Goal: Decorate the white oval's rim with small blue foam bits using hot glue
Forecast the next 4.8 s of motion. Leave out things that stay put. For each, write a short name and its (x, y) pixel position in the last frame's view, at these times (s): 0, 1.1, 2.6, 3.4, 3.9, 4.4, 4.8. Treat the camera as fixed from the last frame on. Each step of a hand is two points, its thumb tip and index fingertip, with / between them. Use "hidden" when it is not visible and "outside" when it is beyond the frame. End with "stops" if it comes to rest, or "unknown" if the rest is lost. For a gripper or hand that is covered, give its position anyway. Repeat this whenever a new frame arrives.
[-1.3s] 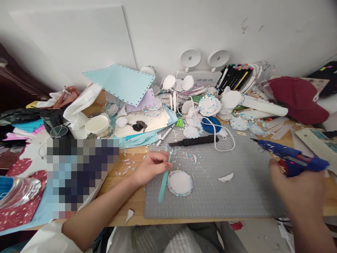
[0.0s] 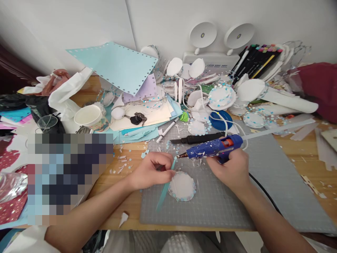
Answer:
teal tweezers: (166, 187) (166, 188) (168, 178) (227, 138) (225, 138) (215, 148) (214, 150)
blue hot glue gun: (216, 148) (215, 148) (303, 168) stops
white oval with blue-dotted rim and wire loop: (182, 186) (182, 186) (182, 186) (182, 186) (186, 181) (183, 170) (183, 171)
left hand: (176, 173)/(160, 177) (176, 174)/(159, 177) (171, 157)/(167, 170) (176, 160)/(181, 163) (179, 166)/(178, 170) (172, 160)/(172, 161) (173, 161)/(173, 162)
right hand: (210, 153)/(218, 160) (209, 152)/(214, 157) (271, 200)/(264, 188) (212, 136)/(212, 137) (218, 137)/(219, 138) (208, 150)/(208, 151) (205, 151)/(205, 152)

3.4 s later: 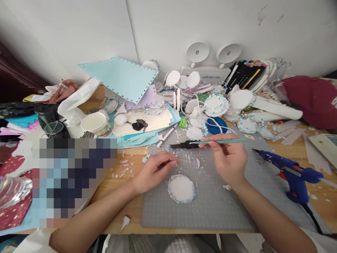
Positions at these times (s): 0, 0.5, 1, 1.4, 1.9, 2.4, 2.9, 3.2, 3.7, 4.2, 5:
teal tweezers: (221, 141) (220, 142) (211, 151) (210, 152) (208, 152) (203, 153) (199, 154) (199, 154) (213, 141) (207, 143) (206, 147)
white oval with blue-dotted rim and wire loop: (182, 188) (182, 185) (179, 174) (180, 174) (180, 176) (181, 177) (181, 177) (181, 177) (178, 180) (178, 186) (178, 190)
left hand: (176, 163)/(181, 166) (179, 169)/(178, 173) (173, 163)/(173, 164) (174, 164)/(173, 165) (172, 165)/(174, 165) (173, 166)/(175, 167) (175, 166)/(175, 167) (175, 165)/(175, 169) (177, 165)/(176, 168) (179, 169)/(182, 171) (175, 160)/(177, 160)
right hand: (208, 140)/(208, 141) (214, 141)/(214, 142) (205, 152)/(205, 153) (202, 154)/(203, 155) (201, 152)/(202, 154) (198, 154)/(199, 156) (194, 153)/(195, 156) (194, 153)/(195, 156) (209, 139)/(210, 141) (199, 143)/(202, 144) (194, 147)/(194, 149)

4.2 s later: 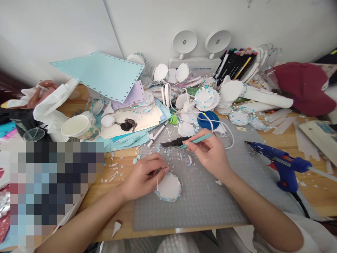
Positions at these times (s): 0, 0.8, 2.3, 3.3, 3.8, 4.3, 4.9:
teal tweezers: (196, 141) (195, 145) (190, 151) (187, 151) (191, 150) (189, 153) (186, 154)
left hand: (168, 170)/(172, 172) (164, 161)/(167, 161) (163, 160)/(166, 157) (165, 163)/(166, 166) (167, 167)/(166, 168) stops
right hand: (187, 142)/(191, 142) (183, 146)/(183, 148) (179, 151)/(179, 151) (181, 152)/(186, 153) (186, 151)/(191, 150) (184, 154)/(188, 154) (181, 154)/(187, 154)

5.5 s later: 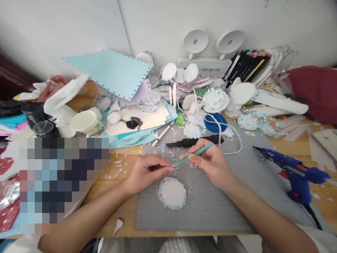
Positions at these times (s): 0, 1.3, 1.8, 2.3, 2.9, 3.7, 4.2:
teal tweezers: (193, 155) (163, 191) (150, 186) stops
blue hot glue gun: (293, 169) (293, 169) (293, 169) (254, 157) (212, 144) (204, 147) (205, 148)
left hand: (172, 170)/(171, 172) (167, 172)/(166, 182) (163, 163)/(158, 178) (166, 166)/(157, 179) (167, 168)/(149, 178) stops
right hand: (189, 155)/(194, 155) (163, 201)/(158, 201) unknown

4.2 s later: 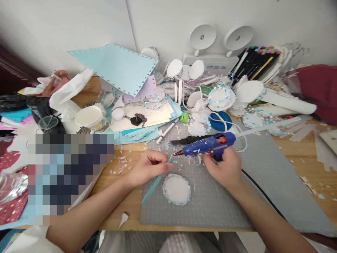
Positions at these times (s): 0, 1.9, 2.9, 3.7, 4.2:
teal tweezers: (156, 182) (160, 182) (216, 139) (211, 151) (207, 152)
blue hot glue gun: (211, 145) (293, 164) stops
white oval with blue-dotted rim and wire loop: (176, 189) (176, 189) (176, 189) (178, 179) (178, 177)
left hand: (173, 166)/(155, 174) (169, 157)/(167, 171) (176, 170)/(171, 174) (174, 163)/(162, 172) (173, 162)/(162, 172)
right hand: (207, 151)/(214, 158) (251, 195)/(246, 183) (206, 139)/(208, 140) (203, 152)/(204, 153) (198, 154)/(199, 155)

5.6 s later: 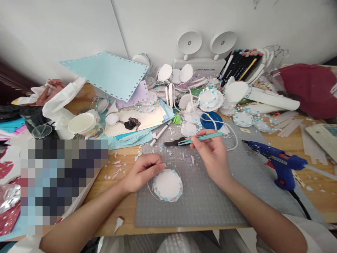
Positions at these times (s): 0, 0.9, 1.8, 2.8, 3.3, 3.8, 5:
teal tweezers: (202, 138) (197, 144) (187, 159) (202, 142) (206, 146) (181, 170) (197, 135)
left hand: (165, 164)/(153, 175) (170, 173)/(160, 182) (163, 159)/(159, 162) (154, 150)/(150, 160) (156, 151)/(156, 155) (150, 141)/(145, 161) (160, 158)/(152, 172)
right hand: (193, 139)/(198, 136) (189, 148)/(194, 146) (180, 166)/(185, 162) (198, 148)/(205, 144) (203, 148)/(206, 145) (184, 172)/(183, 167) (205, 135)/(206, 135)

